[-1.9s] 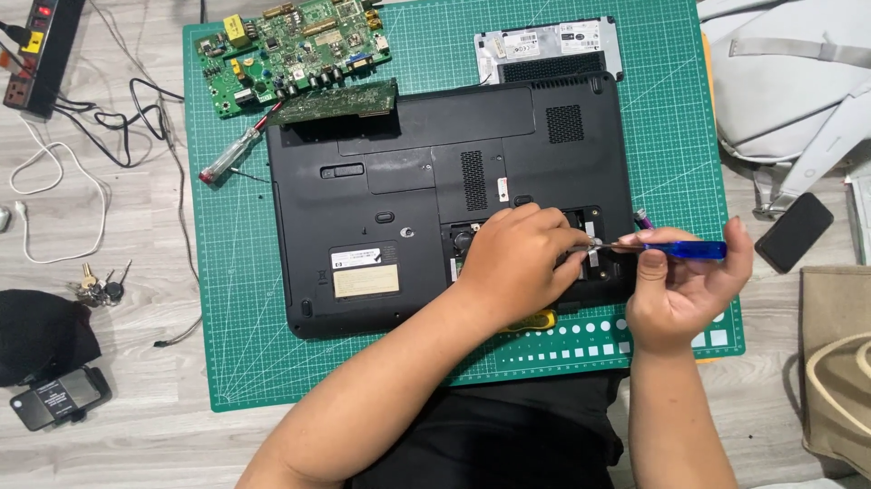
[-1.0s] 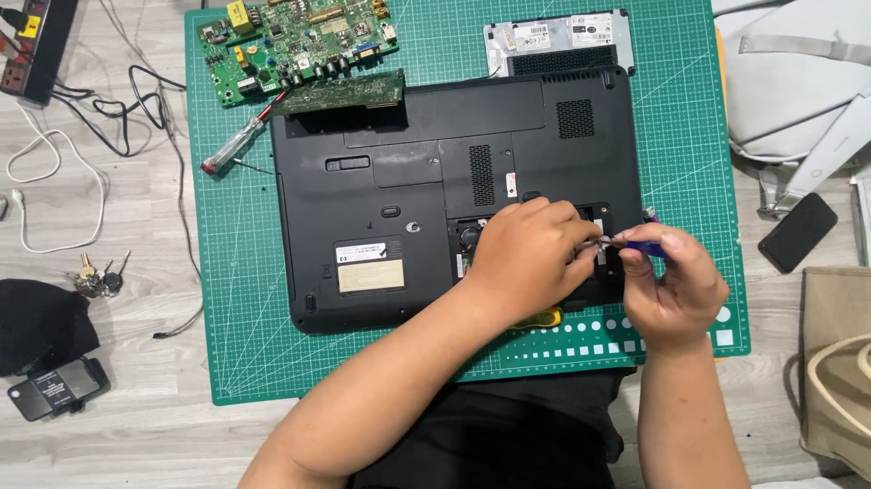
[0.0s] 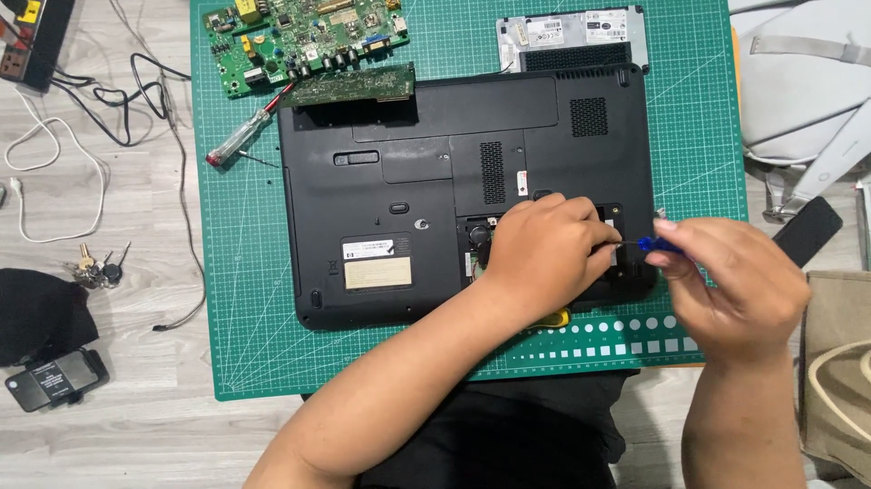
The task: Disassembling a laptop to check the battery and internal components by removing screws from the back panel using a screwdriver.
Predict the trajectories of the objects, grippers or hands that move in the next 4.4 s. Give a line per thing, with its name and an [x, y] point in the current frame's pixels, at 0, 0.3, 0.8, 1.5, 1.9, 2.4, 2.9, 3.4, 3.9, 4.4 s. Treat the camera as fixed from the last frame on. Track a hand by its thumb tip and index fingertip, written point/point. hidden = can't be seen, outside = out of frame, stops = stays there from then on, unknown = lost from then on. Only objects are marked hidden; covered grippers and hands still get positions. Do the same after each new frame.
blue-handled screwdriver: [652, 244] [643, 244] [640, 246] [640, 243] [661, 243] [678, 242] [661, 237] stops
left hand: [608, 244]/[605, 237] [606, 242]/[603, 236] [605, 243]/[603, 238] [606, 244]/[604, 237] [610, 243]/[607, 236] [648, 264]/[670, 232] [656, 252]/[683, 223] [662, 259]/[680, 218] [660, 267]/[673, 222] [653, 263]/[663, 232]
right hand: [646, 240]/[664, 225] [666, 245]/[652, 227] [685, 259]/[655, 240] [700, 263]/[659, 232] [675, 227]/[740, 259] [653, 220]/[733, 264] [697, 237]/[699, 223] [716, 245]/[703, 221] [694, 245]/[705, 232] [689, 246]/[711, 238]

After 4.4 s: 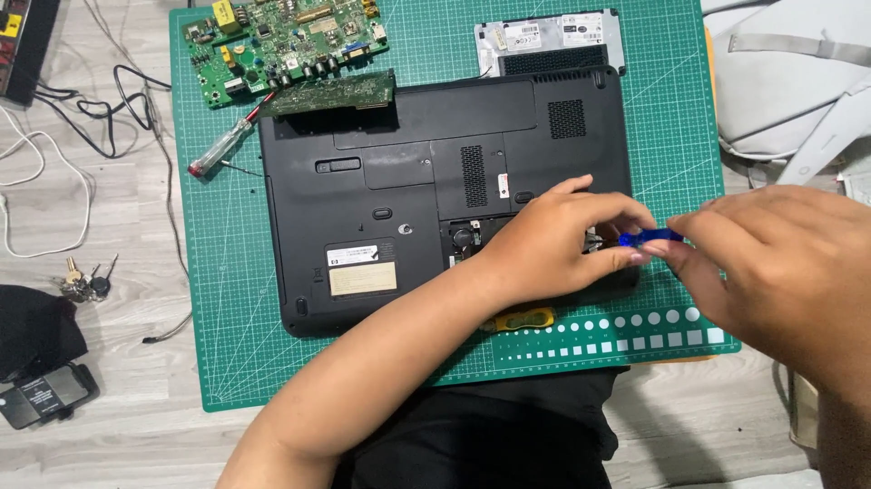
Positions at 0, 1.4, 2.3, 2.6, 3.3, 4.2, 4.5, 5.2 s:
blue-handled screwdriver: [645, 238] [631, 240] [637, 240] [631, 238] [636, 236] [653, 243] [630, 241] [623, 241]
left hand: [636, 261]/[646, 230] [621, 252]/[621, 244] [591, 246]/[630, 242] [611, 243]/[611, 241] [613, 240]/[633, 230] [621, 253]/[629, 240] [599, 245]/[623, 241] [604, 240]/[616, 246]
right hand: [671, 244]/[692, 235] [648, 228]/[697, 260] [663, 239]/[710, 255] [639, 242]/[685, 207] [662, 245]/[677, 215] [636, 246]/[721, 285] [663, 234]/[680, 226] [641, 233]/[680, 240]

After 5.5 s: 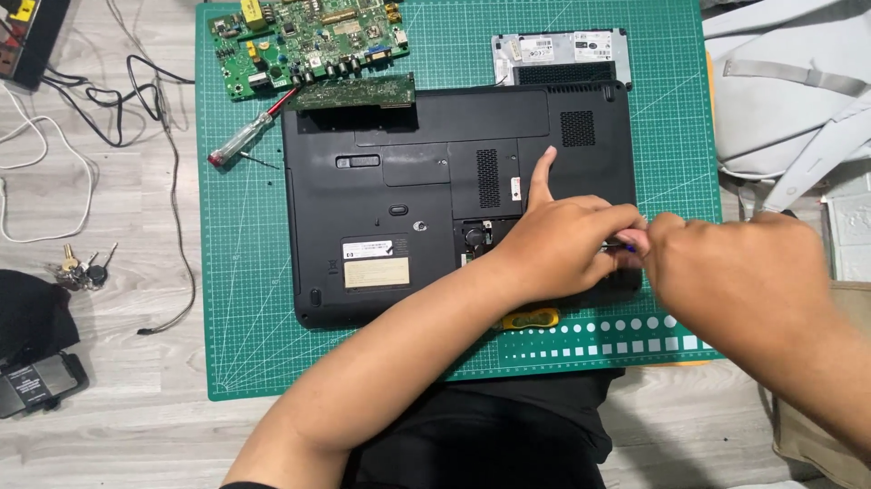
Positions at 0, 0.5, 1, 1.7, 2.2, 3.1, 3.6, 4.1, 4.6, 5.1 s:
blue-handled screwdriver: [631, 247] [651, 254] [662, 261] [653, 255] [653, 249] [684, 300] [651, 303] [644, 303] stops
left hand: [620, 254]/[632, 238] [616, 255]/[644, 248] [637, 269]/[642, 257] [629, 260]/[650, 253] [624, 217]/[653, 165] [379, 225]/[386, 211] [325, 235]/[358, 209] [342, 244]/[354, 228] [358, 243]/[360, 232] [333, 223]/[335, 215]
right hand: [643, 230]/[697, 254] [661, 257]/[704, 265] [646, 259]/[706, 300] [652, 250]/[710, 292] [685, 218]/[728, 274] [709, 295]/[735, 296] [698, 305]/[695, 293] [686, 308]/[689, 291] [685, 306]/[686, 293] [680, 304]/[685, 292]

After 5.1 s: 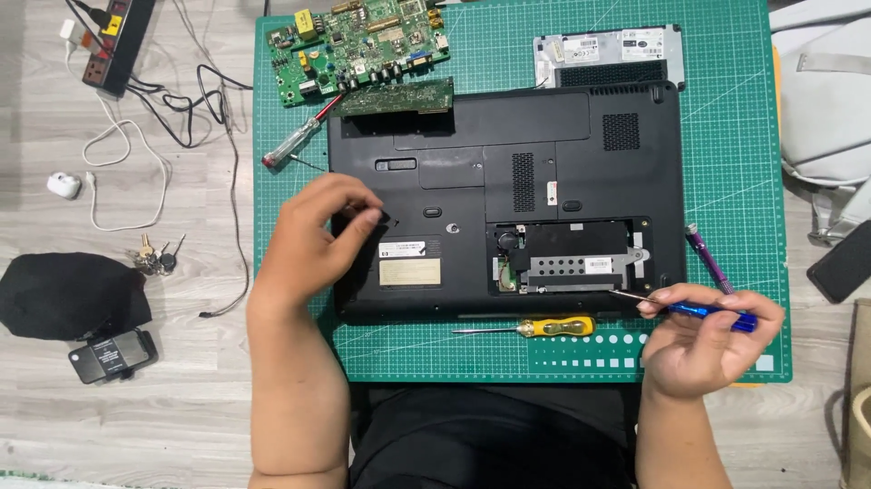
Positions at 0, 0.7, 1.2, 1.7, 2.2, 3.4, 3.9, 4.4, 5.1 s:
blue-handled screwdriver: [685, 308] [679, 304] [663, 302] [597, 316] [577, 330] [560, 325] [559, 325] [569, 327] [580, 318]
left hand: [374, 216]/[376, 209] [396, 222]/[394, 216] [406, 220]/[410, 218] [467, 255]/[466, 253] [502, 266]/[498, 265] [505, 268]/[503, 274] [514, 272]/[507, 271] [519, 281]/[513, 282] [514, 277]/[513, 277]
right hand: [730, 310]/[736, 299] [718, 305]/[726, 297] [665, 309]/[710, 306] [589, 328]/[627, 329] [570, 344]/[609, 356] [546, 337]/[588, 359] [543, 333]/[587, 358] [556, 337]/[613, 344] [578, 332]/[630, 335]

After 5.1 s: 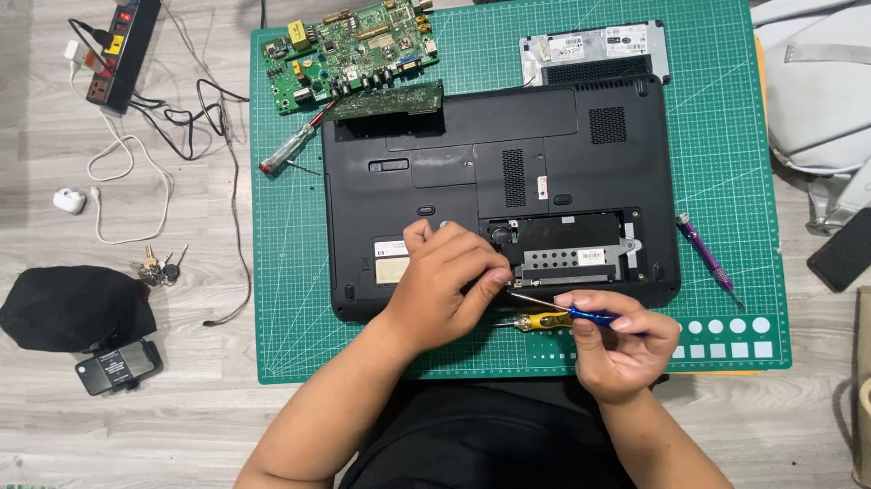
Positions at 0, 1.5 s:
blue-handled screwdriver: [577, 312] [582, 289]
left hand: [507, 273]/[506, 273] [493, 302]/[505, 288]
right hand: [576, 326]/[627, 327] [570, 297]/[607, 282]

